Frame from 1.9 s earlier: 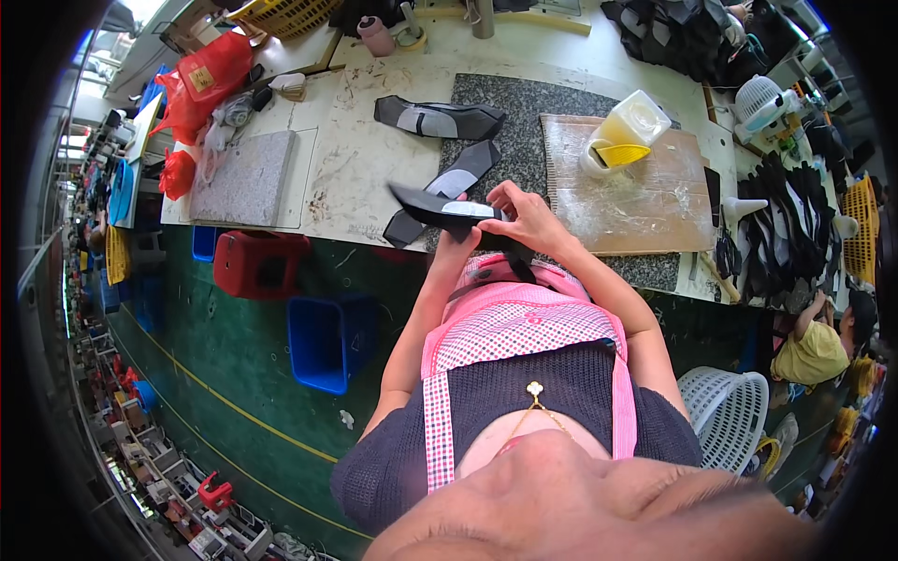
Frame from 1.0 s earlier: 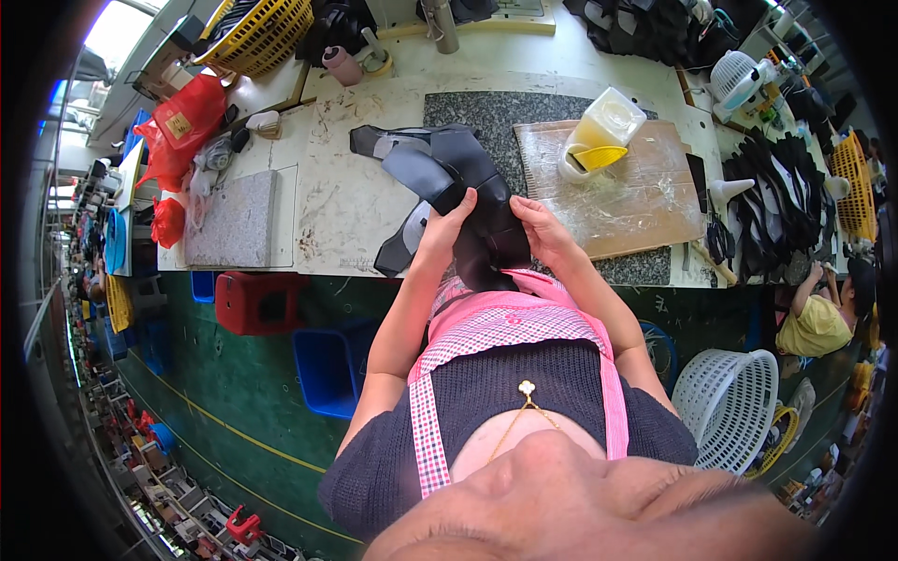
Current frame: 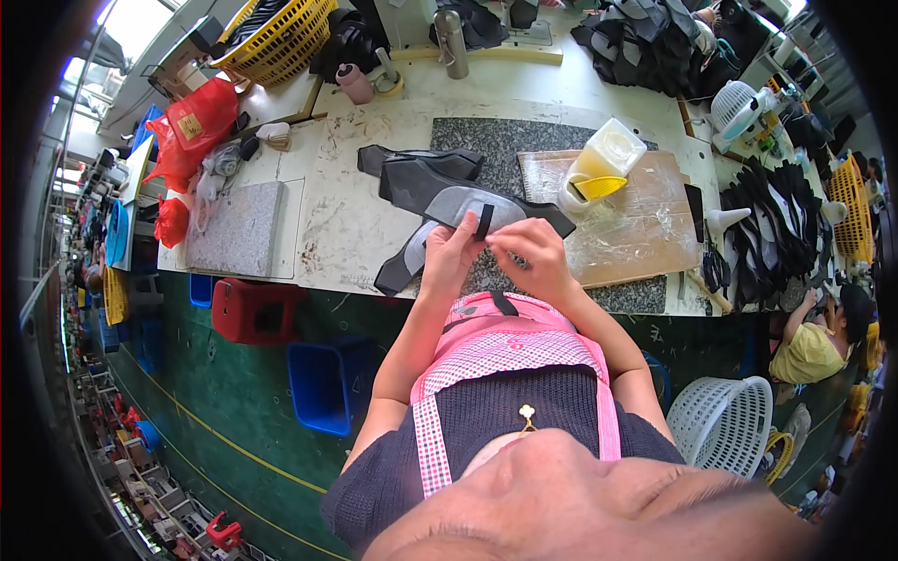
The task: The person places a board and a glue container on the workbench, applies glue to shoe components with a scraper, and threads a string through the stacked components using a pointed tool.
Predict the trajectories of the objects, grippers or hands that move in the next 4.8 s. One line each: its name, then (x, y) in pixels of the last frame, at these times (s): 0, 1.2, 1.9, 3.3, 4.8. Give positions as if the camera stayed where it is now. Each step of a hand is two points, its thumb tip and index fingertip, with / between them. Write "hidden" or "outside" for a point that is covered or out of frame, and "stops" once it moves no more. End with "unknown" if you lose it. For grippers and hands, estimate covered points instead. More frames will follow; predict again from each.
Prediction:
black and grey shoe upper with pale patch: (474, 209) (475, 227) (475, 223) (465, 237) (495, 255)
black-handled scissors: (714, 266) (714, 266) (714, 266) (714, 266) (569, 285)
left hand: (472, 218)/(480, 217) (490, 233)/(489, 228) (481, 221)/(481, 215) (483, 229)/(441, 198) (495, 259)/(490, 251)
right hand: (502, 245)/(498, 233) (504, 236)/(508, 231) (519, 232)/(523, 211) (694, 278)/(697, 276) (568, 290)/(561, 314)

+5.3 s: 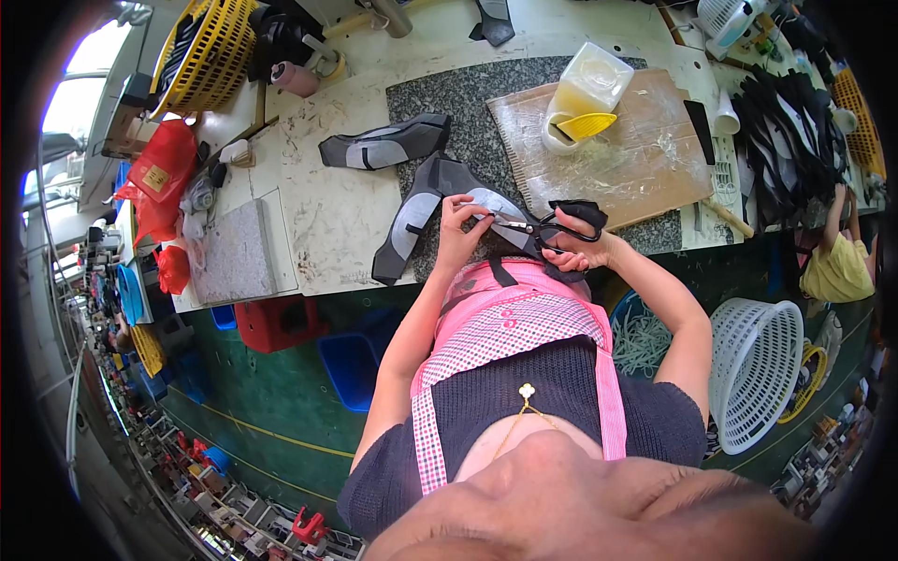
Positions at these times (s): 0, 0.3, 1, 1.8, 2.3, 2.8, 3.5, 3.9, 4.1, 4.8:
black and grey shoe upper with pale patch: (491, 208) (494, 206) (483, 218) (488, 183) (419, 200) (500, 155) (461, 164) (459, 146) stops
black and grey shoe upper with black tab: (492, 18) (492, 18) (492, 18) (492, 18) (492, 18) (492, 18) (492, 18) (492, 18) (490, 7) (435, 129)
black-handled scissors: (550, 229) (550, 230) (721, 186) stops
left hand: (492, 222)/(488, 214) (495, 221)/(490, 214) (404, 325)/(400, 323) (409, 224)/(422, 222) (441, 226)/(431, 204) (373, 176)/(379, 174) (358, 160)/(342, 165) (464, 67)/(450, 58) (498, 50)/(477, 42) (395, 99)/(398, 81)
right hand: (561, 207)/(556, 257) (554, 206)/(554, 247) (727, 194)/(736, 194) (512, 227)/(520, 185) (457, 244)/(453, 180) (514, 199)/(522, 176) (482, 197)/(495, 184) (516, 209)/(521, 180) (535, 202)/(531, 189) (484, 188)/(488, 175)

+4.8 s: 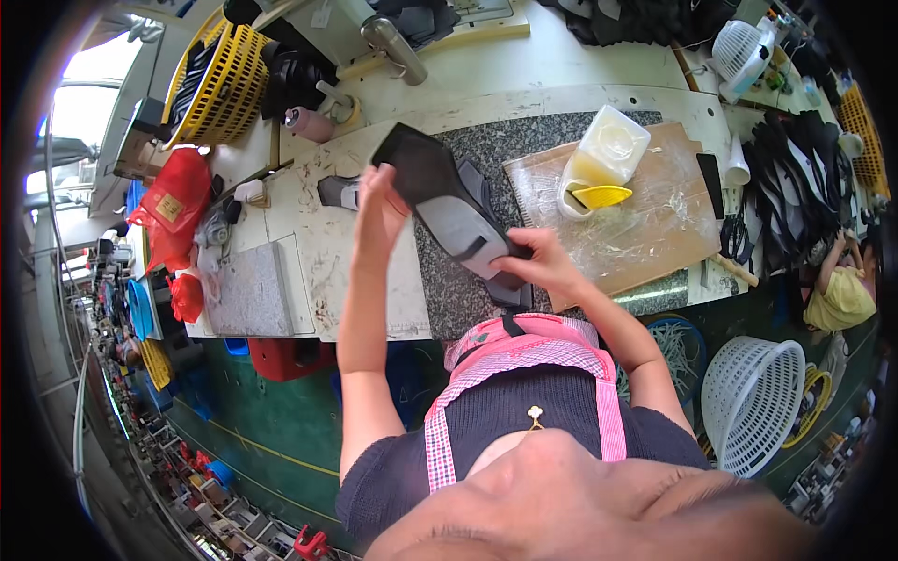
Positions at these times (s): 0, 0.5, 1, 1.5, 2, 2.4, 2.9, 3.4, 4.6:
black and grey shoe upper with black tab: (456, 222) (479, 249) (498, 254) (500, 248) (498, 249) (498, 250) (501, 249) (502, 253) (503, 245)
yellow glue scraper: (600, 196) (600, 196) (593, 204) (510, 186) (513, 196) (533, 231) (554, 266) (570, 305) (509, 204)
left hand: (415, 179)/(417, 157) (478, 234)/(471, 209) (489, 247)/(483, 229) (493, 248)/(489, 232) (493, 253)/(489, 235) (490, 252)/(489, 232) (487, 247)/(485, 227) (488, 247)/(485, 227) (468, 216)/(495, 225)
right hand: (500, 266)/(504, 252) (584, 224)/(595, 219) (598, 205)/(600, 202) (520, 190)/(518, 185) (517, 188)/(523, 187) (531, 225)/(533, 220) (564, 268)/(561, 262) (582, 300)/(572, 296) (513, 207)/(516, 204)

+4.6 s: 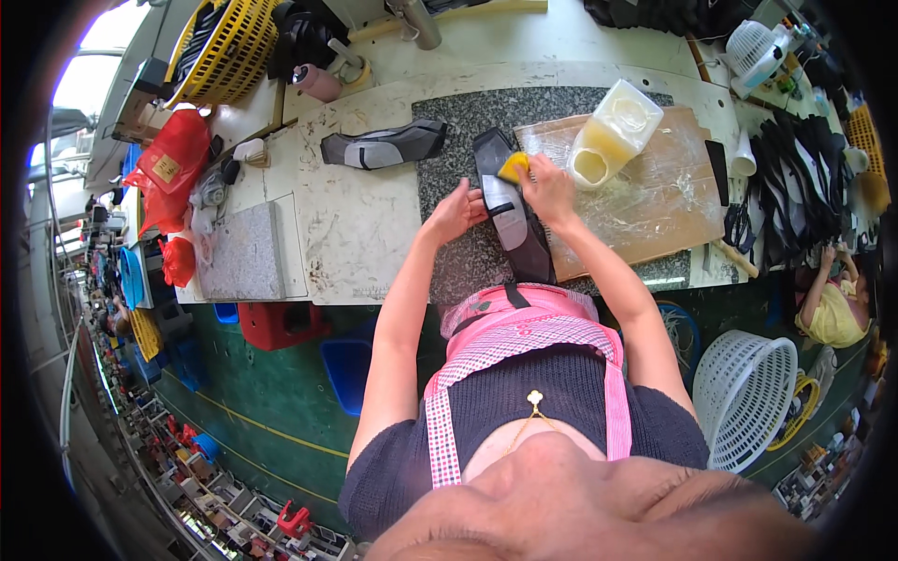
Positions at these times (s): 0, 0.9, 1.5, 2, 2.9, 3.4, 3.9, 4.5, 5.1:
black and grey shoe upper with pale patch: hidden (500, 211) (500, 211) (504, 211) (504, 209) (507, 205) (507, 207) (502, 199) (503, 193)
black and grey shoe upper with black tab: (507, 209) (380, 203) (368, 167) (376, 160) stops
yellow glue scraper: (515, 168) (530, 197) (614, 185) (569, 178) (547, 195) (543, 236) (557, 282) (539, 212) (500, 226)
left hand: (470, 182)/(497, 193) (383, 211)/(382, 201) (355, 184)/(353, 184) (490, 217)/(475, 199) (497, 221)/(483, 199) (496, 215)/(483, 194) (495, 212)/(482, 192) (475, 178)/(481, 179) (460, 172)/(483, 184)
right hand: (518, 172)/(521, 170) (534, 196)/(540, 195) (614, 192)/(618, 192) (570, 184)/(571, 186) (547, 195)/(553, 198) (558, 242)/(554, 237) (567, 286)/(559, 277) (551, 218)/(541, 205) (515, 215)/(508, 214)

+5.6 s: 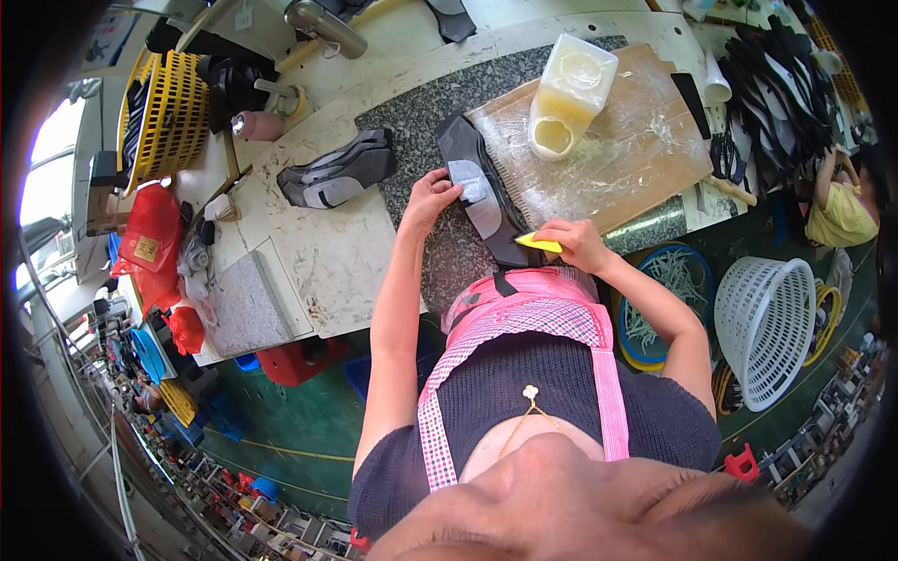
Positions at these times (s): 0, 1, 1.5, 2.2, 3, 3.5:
black and grey shoe upper with pale patch: (477, 192) (341, 191) stops
yellow glue scraper: (539, 243) (559, 182) (576, 134) (498, 137) (555, 177) (521, 154)
left hand: (461, 188)/(455, 172) (329, 208)/(325, 210) (437, 207)/(423, 196) (496, 198)/(477, 184) (495, 201)/(476, 185) (484, 192)/(465, 177)
right hand: (550, 240)/(537, 236) (564, 181)/(560, 174) (578, 138)/(583, 138) (509, 144)/(504, 136) (561, 175)/(563, 175) (528, 153)/(530, 154)

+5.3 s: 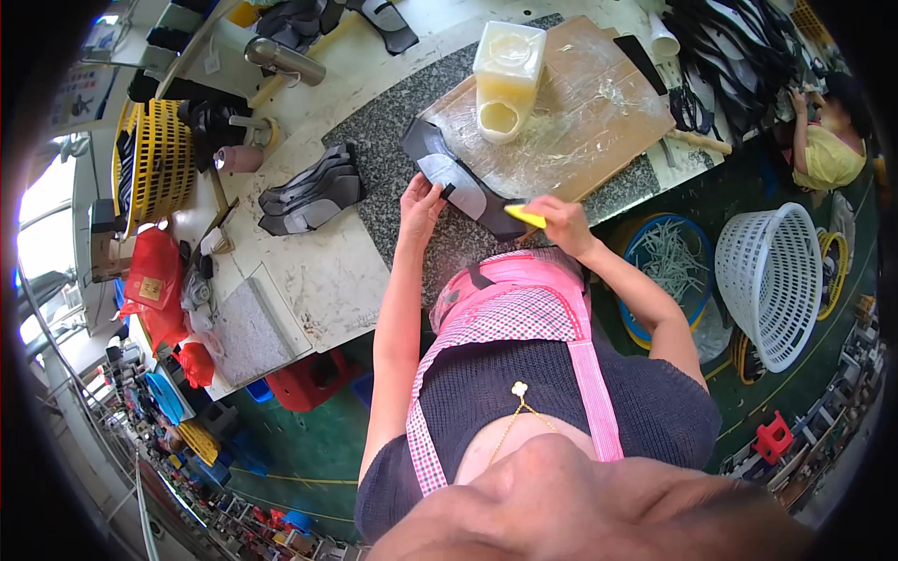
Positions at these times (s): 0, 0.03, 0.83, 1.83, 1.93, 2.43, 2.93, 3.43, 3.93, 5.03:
black and grey shoe upper with black tab: (455, 182) (456, 181) (463, 183) (315, 227) (319, 219) (306, 224) stops
yellow glue scraper: (526, 215) (523, 220) (453, 138) (529, 149) (547, 149) (563, 141) (557, 137) (576, 122) (533, 111) (439, 114)
pair of black and grey shoe uppers: (386, 20) (386, 20) (386, 20) (386, 20) (386, 20) (386, 20) (387, 35) (372, 140) (446, 187) (458, 177)
left hand: (439, 185)/(434, 171) (440, 184)/(436, 170) (439, 180)/(448, 178) (311, 241)/(311, 241) (315, 238)/(313, 241) (370, 86)/(362, 86) (395, 48)/(387, 51) (317, 139)/(315, 120) (408, 153)/(404, 122) (450, 172)/(434, 165)
right hand: (542, 218)/(529, 215) (536, 219)/(524, 216) (461, 141)/(460, 139) (535, 150)/(545, 155) (549, 151)/(558, 156) (564, 145)/(573, 154) (559, 144)/(564, 144) (576, 126)/(581, 132) (530, 114)/(539, 122) (447, 120)/(447, 118)

